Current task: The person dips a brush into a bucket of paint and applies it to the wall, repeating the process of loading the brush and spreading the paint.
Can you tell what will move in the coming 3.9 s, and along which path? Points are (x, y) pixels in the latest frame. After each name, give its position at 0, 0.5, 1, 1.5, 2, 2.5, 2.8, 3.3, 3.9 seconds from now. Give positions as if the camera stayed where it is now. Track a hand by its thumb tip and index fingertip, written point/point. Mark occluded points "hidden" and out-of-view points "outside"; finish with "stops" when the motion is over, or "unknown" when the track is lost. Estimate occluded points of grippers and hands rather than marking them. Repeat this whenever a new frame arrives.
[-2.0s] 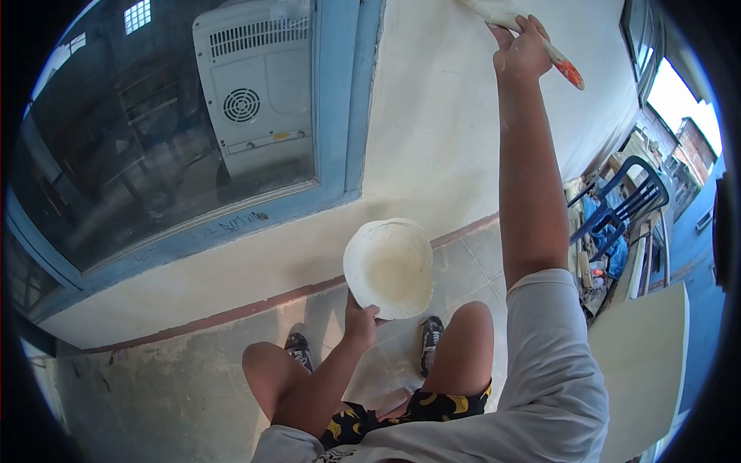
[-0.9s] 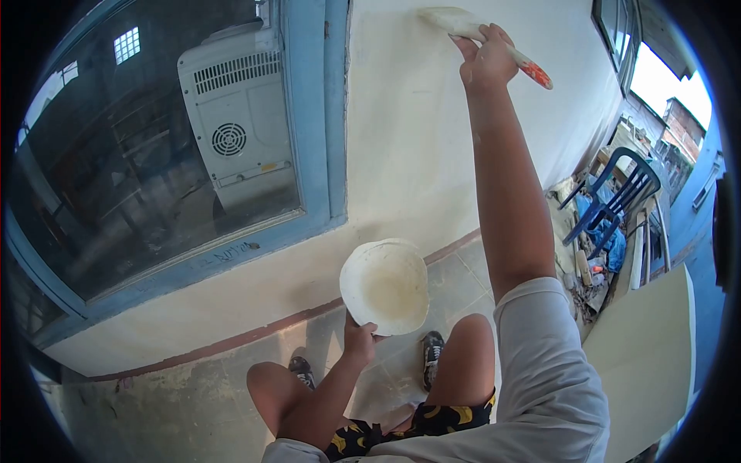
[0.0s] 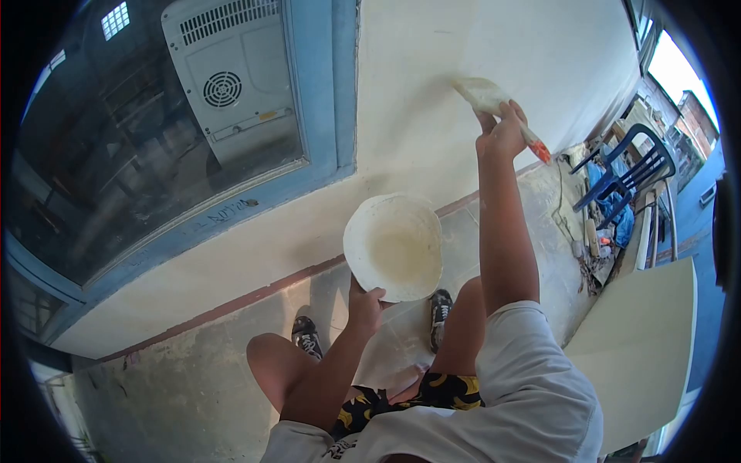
white paint bucket: (394, 248) (393, 244) (396, 243) (382, 246) (373, 256) (372, 257) (378, 258) (386, 258) (399, 245)
wide paintbrush with red-tipped handle: (500, 111) (485, 128) (474, 135) (415, 228) (390, 230) (408, 267) (425, 271) (438, 273) (487, 183)
left hand: (383, 290)/(369, 262) (385, 285)/(371, 262) (388, 280)/(375, 258) (378, 287)/(365, 260) (370, 298)/(354, 267) (368, 305)/(353, 274) (373, 303)/(359, 272) (379, 299)/(368, 273) (391, 283)/(378, 261)
right hand: (502, 104)/(510, 101) (484, 122)/(488, 119) (475, 130)/(480, 126) (408, 236)/(402, 224) (387, 241)/(380, 228) (402, 272)/(397, 264) (422, 271)/(420, 264) (430, 276)/(430, 267) (488, 179)/(493, 176)

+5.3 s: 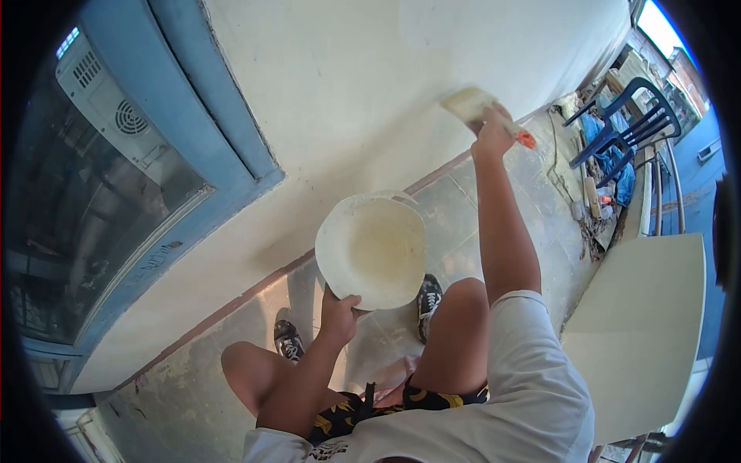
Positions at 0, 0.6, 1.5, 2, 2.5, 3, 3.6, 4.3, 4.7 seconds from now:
white paint bucket: (372, 251) (374, 252) (366, 256) (359, 256) (352, 260) (349, 264) (343, 266) (341, 275) (339, 272)
wide paintbrush with red-tipped handle: (486, 116) (486, 77) (457, 99) (456, 35) (457, 100) (420, 78) outside hidden hidden
left hand: (358, 296)/(348, 269) (360, 297)/(349, 270) (352, 305)/(339, 271) (349, 306)/(335, 269) (341, 312)/(325, 276) (341, 314)/(324, 274) (334, 318)/(317, 281) (333, 325)/(317, 285) (329, 323)/(312, 285)
right hand: (486, 106)/(495, 101) (483, 68)/(488, 64) (456, 89)/(463, 82) (450, 23)/(459, 18) (453, 86)/(464, 79) (414, 66)/(421, 56) outside unknown

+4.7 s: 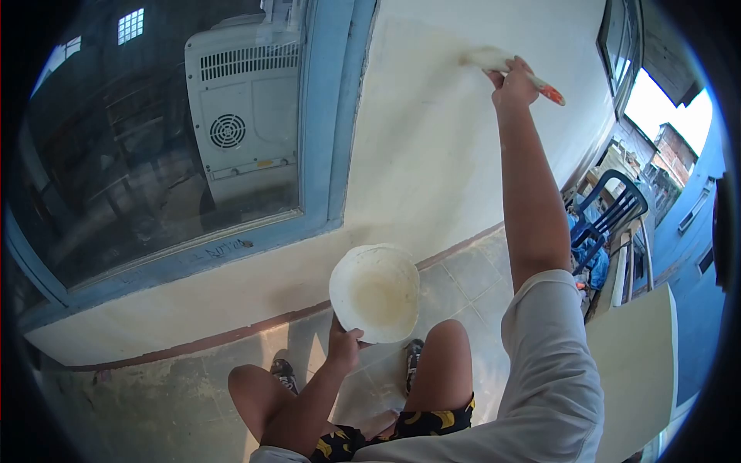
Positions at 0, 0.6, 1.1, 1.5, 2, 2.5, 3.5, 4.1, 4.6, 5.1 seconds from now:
white paint bucket: (375, 294) (373, 291) (372, 295) (371, 298) (368, 310) (354, 315) (348, 308) stops
wide paintbrush with red-tipped handle: (509, 68) (483, 187) (393, 276) (387, 279) (404, 326) (418, 322) (416, 217) (401, 229) stops
left hand: (361, 331)/(350, 304) (361, 329)/(349, 301) (364, 331)/(352, 305) (362, 336)/(350, 309) (360, 347)/(349, 319) (348, 356)/(336, 327) (342, 347)/(328, 321) stops
right hand: (508, 61)/(514, 58) (488, 183)/(488, 173) (391, 281)/(385, 271) (385, 284)/(378, 275) (401, 326)/(399, 317) (420, 325)/(420, 312) (411, 207)/(418, 206) (397, 219)/(403, 217) stops

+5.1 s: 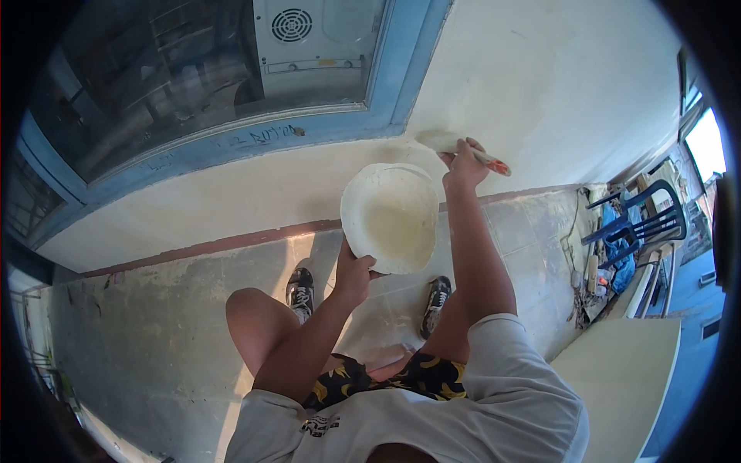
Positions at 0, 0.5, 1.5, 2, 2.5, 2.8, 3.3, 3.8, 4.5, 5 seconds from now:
white paint bucket: (389, 219) (386, 219) (396, 221) (400, 217) (406, 217) (406, 218) (408, 217) (412, 211) stops
wide paintbrush with red-tipped handle: (461, 149) (462, 148) (532, 87) (579, 43) (596, 54) (547, 99) (563, 76) (508, 156) (433, 194) (450, 223)
left hand: (374, 261)/(363, 227) (371, 259)/(362, 230) (379, 263)/(369, 228) (382, 262)/(374, 228) (388, 260)/(380, 228) (388, 260)/(379, 226) (390, 259)/(381, 226) (394, 250)/(385, 221) stops
right hand: (460, 139)/(465, 138) (461, 140)/(467, 138) (534, 80)/(542, 80) (582, 42)/(584, 40) (598, 49)/(602, 51) (549, 91)/(553, 92) (566, 64)/(566, 64) (515, 150)/(508, 140) (431, 199)/(427, 189) (441, 228)/(440, 220)

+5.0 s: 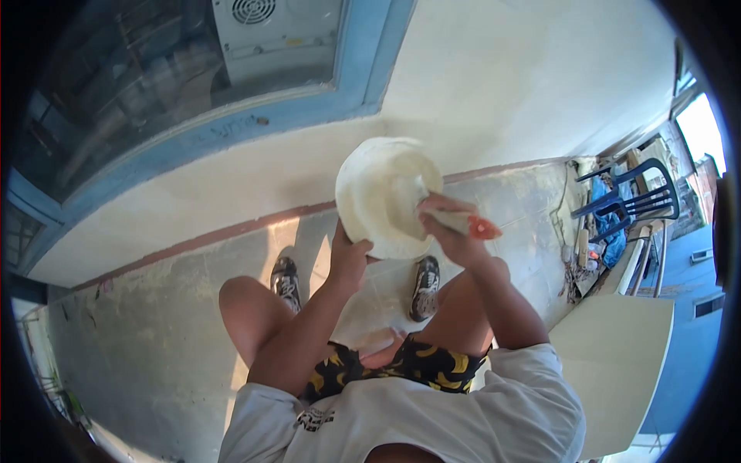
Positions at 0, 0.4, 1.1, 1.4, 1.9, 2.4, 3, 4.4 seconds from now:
wide paintbrush with red-tipped handle: (434, 213) (444, 220) (490, 178) (563, 56) (561, 36) (570, 36) (574, 56) hidden
left hand: (373, 244)/(361, 209) (373, 240)/(363, 209) (378, 232)/(368, 201) (381, 230)/(371, 199) (381, 231)/(371, 199) (376, 233)/(366, 201) stops
right hand: (424, 218)/(422, 210) (437, 223)/(438, 218) (501, 174)/(504, 174) (566, 45)/(567, 50) (561, 23)/(556, 25) (569, 23)/(563, 24) (579, 47)/(581, 51) unknown

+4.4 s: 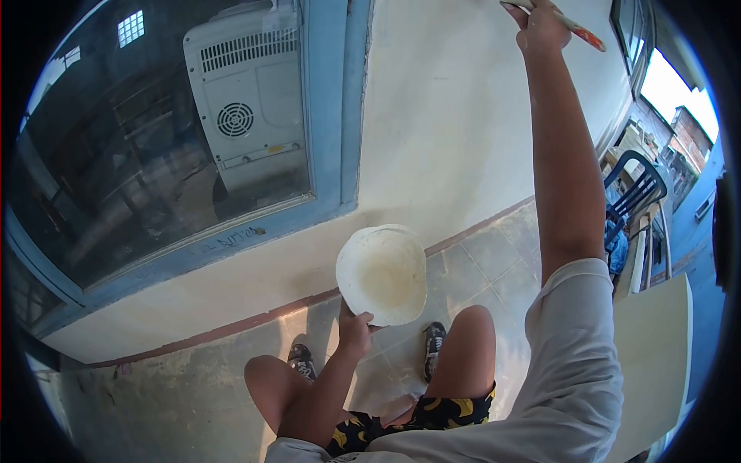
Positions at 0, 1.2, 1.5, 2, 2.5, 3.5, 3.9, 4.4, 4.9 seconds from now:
white paint bucket: (382, 275) (381, 282) (379, 283) (385, 281) (395, 281) (404, 275) (406, 276) (386, 318) (399, 308)
wide paintbrush with red-tipped handle: (544, 9) (472, 72) (504, 70) (587, 64) (489, 204) (494, 186) (572, 108) (494, 329) (497, 339)
left hand: (371, 317)/(359, 288) (372, 322)/(357, 291) (369, 326)/(354, 293) (374, 320)/(363, 295) (384, 315)/(372, 294) (394, 305)/(384, 288) (395, 309)/(386, 289) (373, 356)/(364, 330) (383, 347)/(377, 320)
right hand: outside (459, 58)/(464, 61) (502, 60)/(507, 61) (550, 31)/(552, 28) (488, 198)/(495, 199) (493, 179)/(498, 180) (572, 105)/(582, 96) (503, 328)/(495, 322) (501, 337)/(495, 329)

